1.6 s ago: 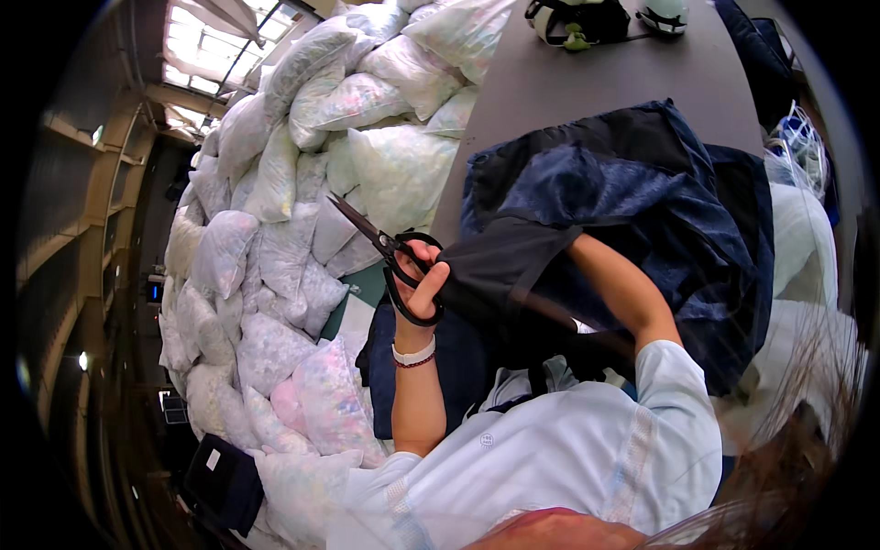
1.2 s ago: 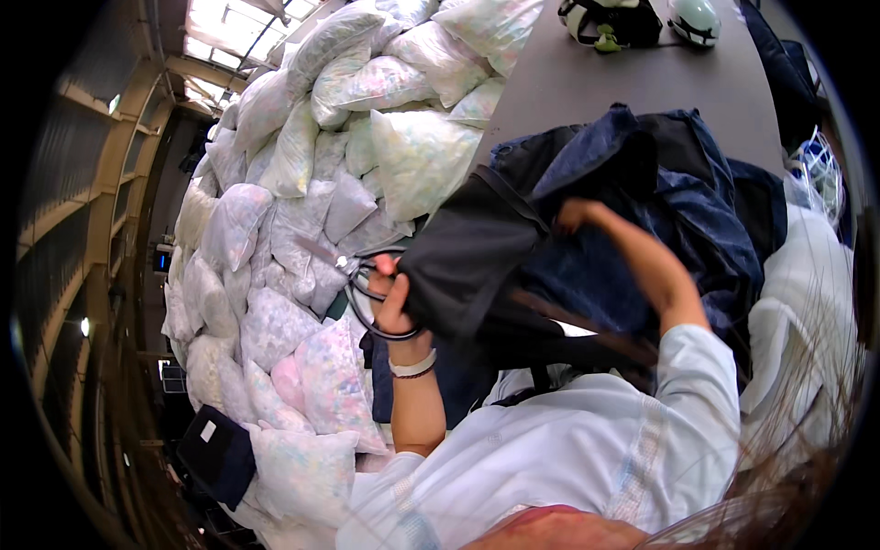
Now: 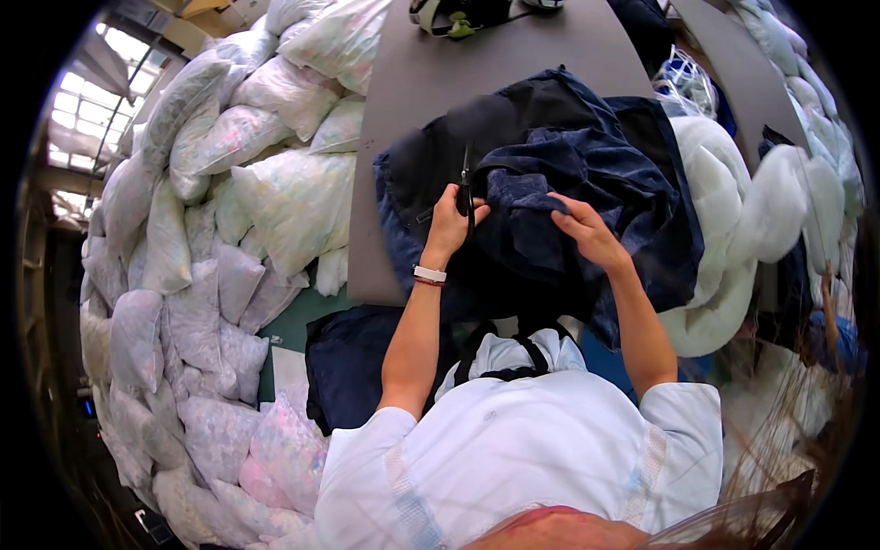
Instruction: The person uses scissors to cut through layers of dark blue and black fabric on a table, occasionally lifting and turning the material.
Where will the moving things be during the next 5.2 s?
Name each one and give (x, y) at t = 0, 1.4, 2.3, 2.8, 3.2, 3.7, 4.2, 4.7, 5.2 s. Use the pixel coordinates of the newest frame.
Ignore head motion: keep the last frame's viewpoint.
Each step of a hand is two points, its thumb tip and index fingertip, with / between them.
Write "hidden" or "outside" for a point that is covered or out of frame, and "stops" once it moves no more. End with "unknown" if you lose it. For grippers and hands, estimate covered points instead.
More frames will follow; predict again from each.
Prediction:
black-handled scissors: (466, 186) (275, 103) (190, 116) (437, 176) (466, 132) (424, 111) (445, 189) (222, 494) (197, 545)
navy and black fabric cover: (564, 213) (515, 176) (554, 158) (560, 247) (570, 243) (545, 232) (540, 246) (463, 340) (294, 354)
left hand: (490, 208)/(473, 194) (342, 74)/(326, 79) (246, 97)/(250, 79) (446, 180)/(440, 174) (462, 149)/(457, 144) (460, 125)/(450, 119) (486, 204)/(472, 199) (253, 456)/(238, 451) (185, 526)/(186, 528)
right hand: (552, 213)/(538, 199) (589, 289)/(589, 287) (762, 252)/(758, 236) (680, 306)/(687, 299) (612, 256)/(610, 252) (537, 197)/(540, 183) (594, 198)/(590, 189) (566, 219)/(558, 203) (290, 261)/(298, 265)

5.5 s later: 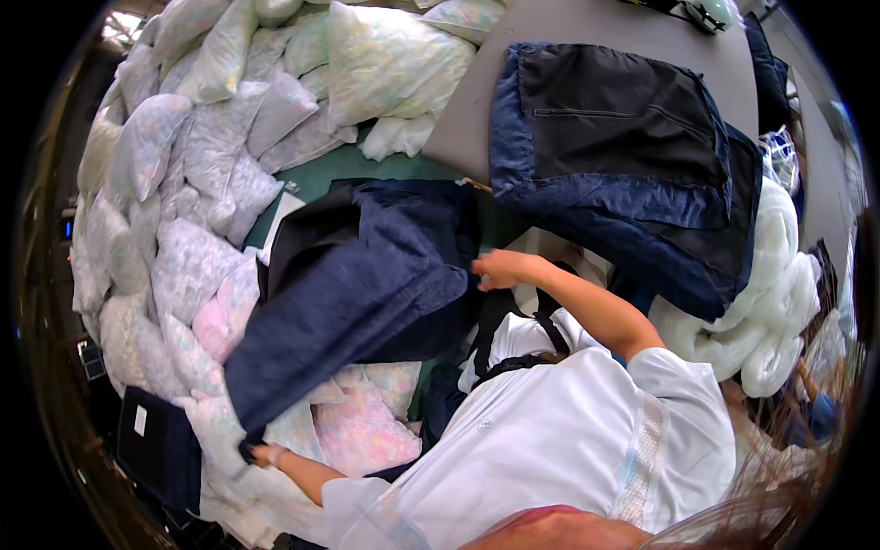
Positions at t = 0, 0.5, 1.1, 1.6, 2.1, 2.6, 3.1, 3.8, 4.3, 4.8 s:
black-handled scissors: (250, 455) (455, 280) (491, 150) (511, 74) (522, 158) (556, 123) (553, 117) (719, 178) (724, 200) (653, 137)
navy and black fabric cover: (351, 302) (418, 189) stops
navy and black fabric cover: (612, 135) (612, 135) (632, 138) (702, 156) (660, 175) (647, 167) (655, 164) (683, 173) (669, 178) (661, 181)
left hand: (247, 432)/(248, 432) (470, 273)/(470, 275) (506, 157)/(494, 159) (538, 77)/(522, 74) (544, 168)/(526, 171) (575, 128)/(561, 127) (570, 127)/(556, 122) (725, 192)/(716, 189) (724, 214)/(721, 208) (641, 146)/(642, 142)
right hand: (481, 281)/(479, 267) (620, 234)/(625, 230) (707, 207)/(719, 215) (792, 239)/(788, 241) (725, 259)/(731, 258) (581, 147)/(586, 150) (685, 169)/(685, 174) (748, 212)/(748, 213) (727, 216)/(718, 221) (765, 207)/(761, 214)

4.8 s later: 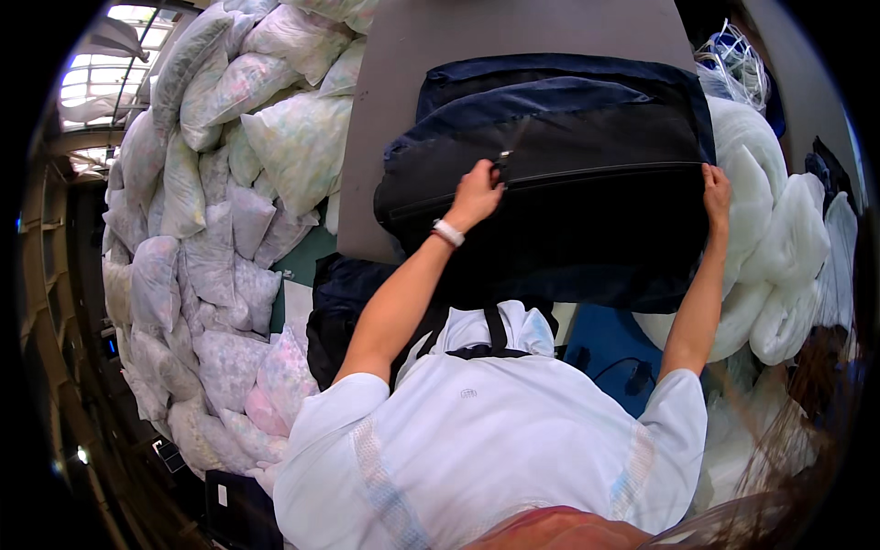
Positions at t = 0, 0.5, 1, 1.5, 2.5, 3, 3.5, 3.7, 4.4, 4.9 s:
black-handled scissors: (502, 161) (356, 222) (336, 218) (336, 229) (331, 224) (337, 226) (344, 219) (348, 219) (375, 212) (435, 200)
navy and black fabric cover: (550, 192) (481, 188) (481, 192) (491, 205) (473, 215) (484, 222) (482, 221) (484, 220) (490, 215) (496, 217)
left hand: (489, 181)/(488, 176) (368, 224)/(364, 224) (341, 235)/(338, 230) (340, 242)/(339, 240) (327, 239)/(328, 237) (339, 225)/(330, 237) (330, 232)/(336, 229) (333, 232)/(340, 230) (356, 227)/(369, 225) (417, 215)/(421, 215)
right hand: (702, 163)/(701, 172) (400, 210)/(398, 232) (385, 214)/(380, 224) (384, 216)/(383, 219) (366, 215)/(358, 222) (365, 217)/(359, 222) (358, 219)/(353, 221) (357, 220)/(355, 225) (368, 223)/(366, 224) (361, 230)/(360, 237)

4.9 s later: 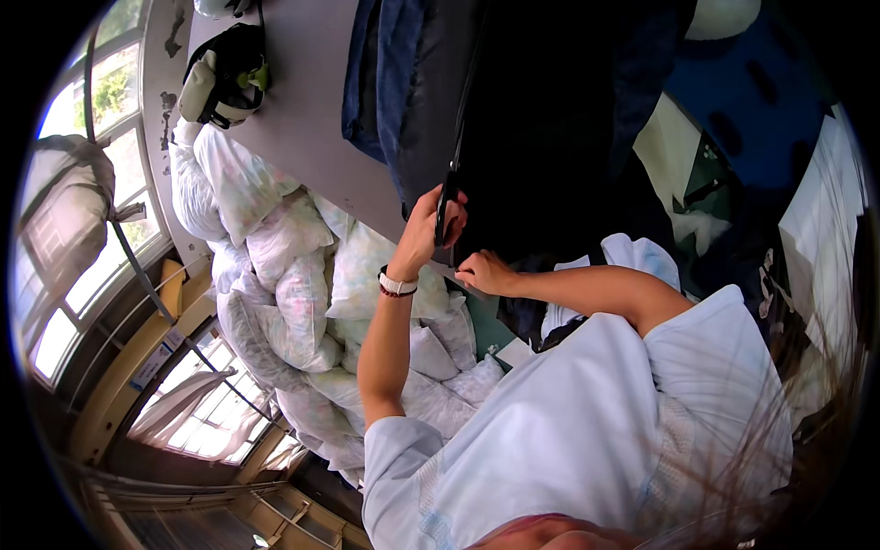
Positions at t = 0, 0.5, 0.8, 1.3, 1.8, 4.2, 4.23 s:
black-handled scissors: (450, 181) (487, 22) outside outside outside (457, 205) (457, 209)
navy and black fabric cover: (516, 124) (511, 110) (520, 90) (527, 83) (522, 81) (469, 88) (468, 90)
left hand: (456, 210)/(462, 205) (494, 38)/(496, 52) outside outside outside (477, 196)/(473, 198) (477, 199)/(472, 202)
right hand: (457, 273)/(466, 278) (460, 274)/(464, 276) (465, 275)/(470, 277) (482, 276)/(486, 275) (480, 273)/(487, 273) (564, 37)/(560, 40) (559, 53)/(556, 56)

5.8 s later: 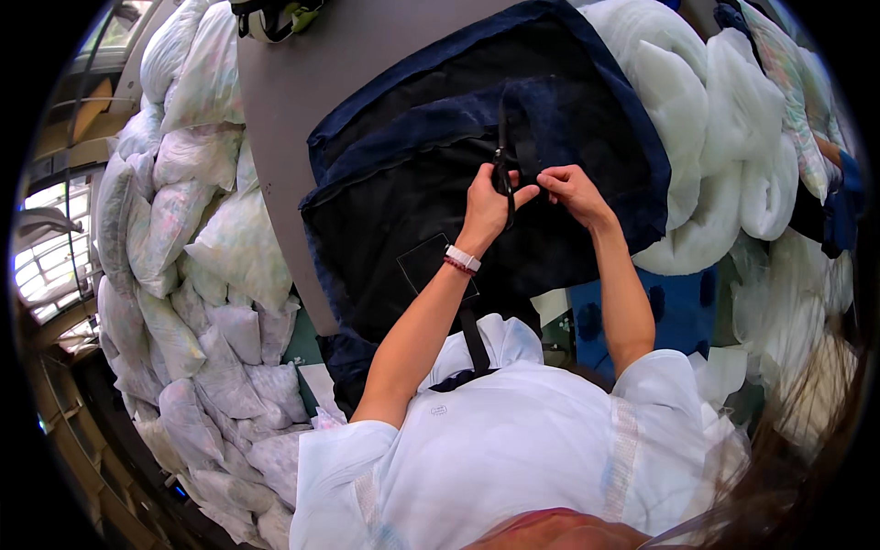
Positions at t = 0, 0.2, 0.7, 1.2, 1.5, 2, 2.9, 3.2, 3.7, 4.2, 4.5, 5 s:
black-handled scissors: (502, 158) (512, 165) (401, 268) (368, 286) (337, 270) (329, 376) (296, 441) (339, 411) (219, 370) (96, 333) (87, 358) (112, 353)
navy and black fabric cover: (440, 213) (450, 220) (444, 211) (420, 230) (424, 256) (373, 313) (350, 382) (351, 319) (348, 315) (335, 234) (337, 214) (352, 226)
left hand: (528, 184)/(506, 175) (528, 195)/(510, 185) (423, 268)/(416, 270) (394, 278)/(390, 289) (362, 273)/(355, 275) (337, 369)/(334, 369) (308, 432)/(301, 425) (346, 402)/(343, 403) (235, 347)/(220, 347) (94, 286)/(94, 285) (94, 302)/(88, 297) (131, 317)/(122, 311)
right hand: (540, 177)/(539, 185) (565, 178)/(562, 185) (550, 135)/(559, 130) (401, 245)/(398, 234) (408, 331)/(407, 327) (386, 381)/(388, 373) (380, 300)/(372, 299) (320, 262)/(308, 242) (425, 294)/(426, 285) (586, 228)/(587, 218) (542, 220)/(545, 203) (547, 146)/(546, 143)

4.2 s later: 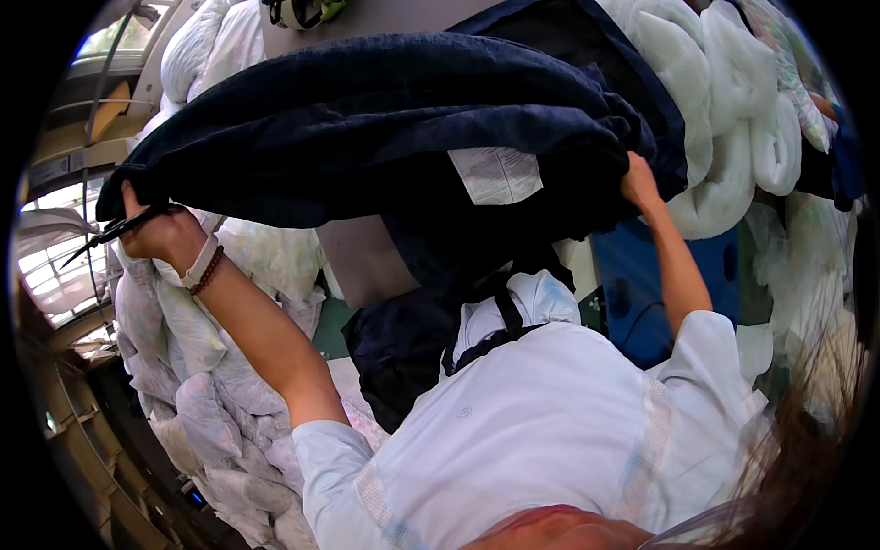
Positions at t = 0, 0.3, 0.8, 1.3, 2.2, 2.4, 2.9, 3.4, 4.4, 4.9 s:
black-handled scissors: (117, 230) (101, 239) (128, 263) (342, 241) (363, 284) (363, 310) (337, 318) (366, 275) (324, 506) outside
navy and black fabric cover: (399, 131) (398, 120) (413, 129) (488, 193) (447, 215) (445, 237) (409, 278) (488, 214) (385, 278) (326, 461)
left hand: (130, 175)/(129, 179) (129, 176)/(121, 177) (160, 226)/(150, 222) (359, 242)/(351, 249) (403, 285)/(386, 284) (401, 317)/(386, 315) (365, 309)/(352, 306) (387, 269)/(380, 276) (308, 494)/(318, 497) outside
right hand: (617, 167)/(616, 159) (575, 165)/(576, 153) (575, 88)/(574, 87) (684, 236)/(695, 232) (373, 231)/(386, 216) (360, 256)/(370, 240) (369, 241)/(366, 248) (542, 143)/(536, 138) (327, 77)/(316, 87) (262, 407)/(260, 395)

